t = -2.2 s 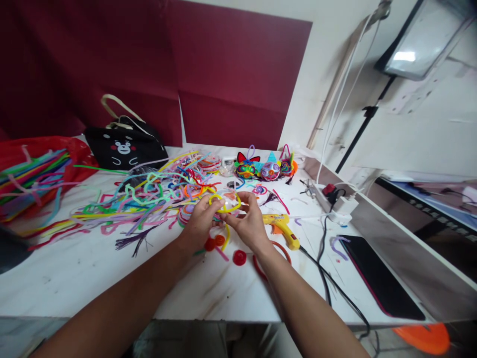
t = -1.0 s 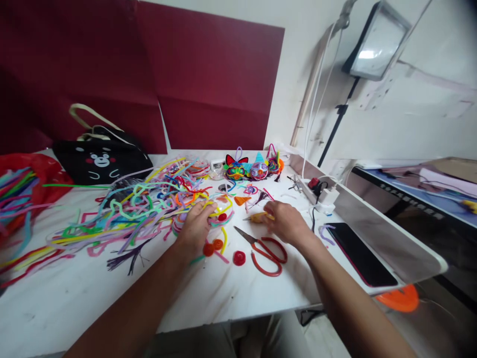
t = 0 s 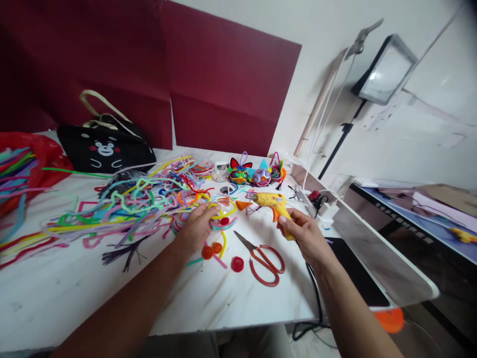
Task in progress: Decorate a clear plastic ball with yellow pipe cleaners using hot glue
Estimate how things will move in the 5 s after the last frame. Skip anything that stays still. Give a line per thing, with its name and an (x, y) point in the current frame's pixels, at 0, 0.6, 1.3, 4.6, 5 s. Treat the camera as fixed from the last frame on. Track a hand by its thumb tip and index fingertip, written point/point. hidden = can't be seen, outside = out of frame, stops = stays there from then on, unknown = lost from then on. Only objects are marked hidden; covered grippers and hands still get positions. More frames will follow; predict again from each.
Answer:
yellow hot glue gun: (275, 205) (262, 217) (259, 221) (266, 219) (260, 224)
right hand: (278, 218)/(277, 220) (256, 231)/(260, 222) (254, 236)/(257, 226) (260, 227)/(267, 224) (254, 222)/(258, 218)

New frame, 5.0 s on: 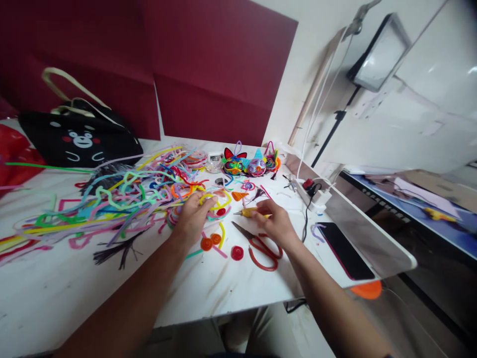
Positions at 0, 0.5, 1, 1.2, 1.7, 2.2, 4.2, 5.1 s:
yellow hot glue gun: (257, 214) (268, 218) stops
right hand: (251, 212)/(256, 208) (222, 204)/(236, 203) (219, 206)/(235, 203) (221, 208)/(235, 204) (223, 209)/(236, 204) (223, 211)/(235, 205) (220, 211)/(234, 204) (223, 212)/(233, 198)

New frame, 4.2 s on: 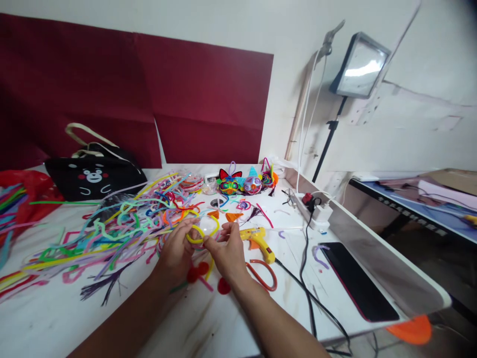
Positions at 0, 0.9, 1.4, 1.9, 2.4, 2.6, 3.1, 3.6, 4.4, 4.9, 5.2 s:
left hand: (194, 225)/(197, 222) (197, 226)/(199, 222) (197, 226)/(199, 223) (198, 226)/(196, 226) (208, 234)/(201, 220) (209, 234)/(200, 220) (210, 232)/(201, 220) (209, 231)/(201, 220) (209, 230)/(204, 219) (204, 228)/(203, 221) (208, 231)/(204, 221)

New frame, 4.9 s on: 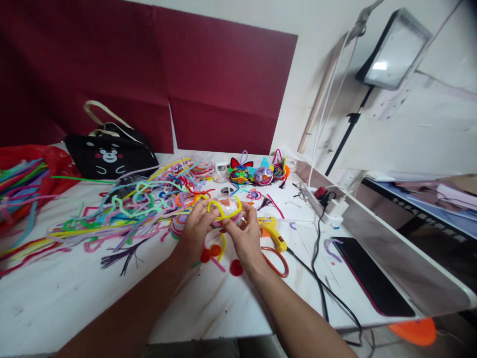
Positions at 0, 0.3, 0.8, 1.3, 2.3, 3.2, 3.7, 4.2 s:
left hand: (220, 209)/(218, 203) (224, 212)/(218, 203) (226, 213)/(217, 199) (222, 210)/(217, 198) (223, 213)/(214, 196) (222, 209)/(210, 193) (223, 207)/(209, 197) (216, 204)/(211, 198)

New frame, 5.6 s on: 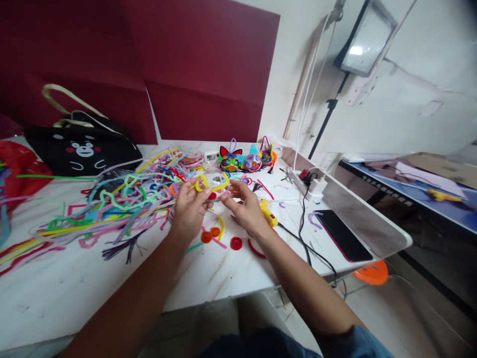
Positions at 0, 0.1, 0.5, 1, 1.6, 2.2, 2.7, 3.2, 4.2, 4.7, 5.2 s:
clear plastic ball with yellow trim: (212, 184) (210, 183) (205, 181) (203, 182) (208, 183) (218, 187) (221, 190) (223, 193) stops
short yellow pipe cleaner: (223, 227) (223, 227) (222, 227) (234, 220) (253, 211) (280, 189) (297, 204) (283, 209) (252, 189) (238, 195) (234, 194)
right hand: (223, 196)/(229, 182) (227, 200)/(229, 187) (224, 227)/(223, 229) (223, 230)/(225, 231) (251, 220)/(254, 219) (282, 195)/(282, 195) (303, 210)/(300, 210) (291, 212)/(284, 213) (256, 193)/(255, 195) (246, 190)/(241, 193) (241, 189)/(237, 194)

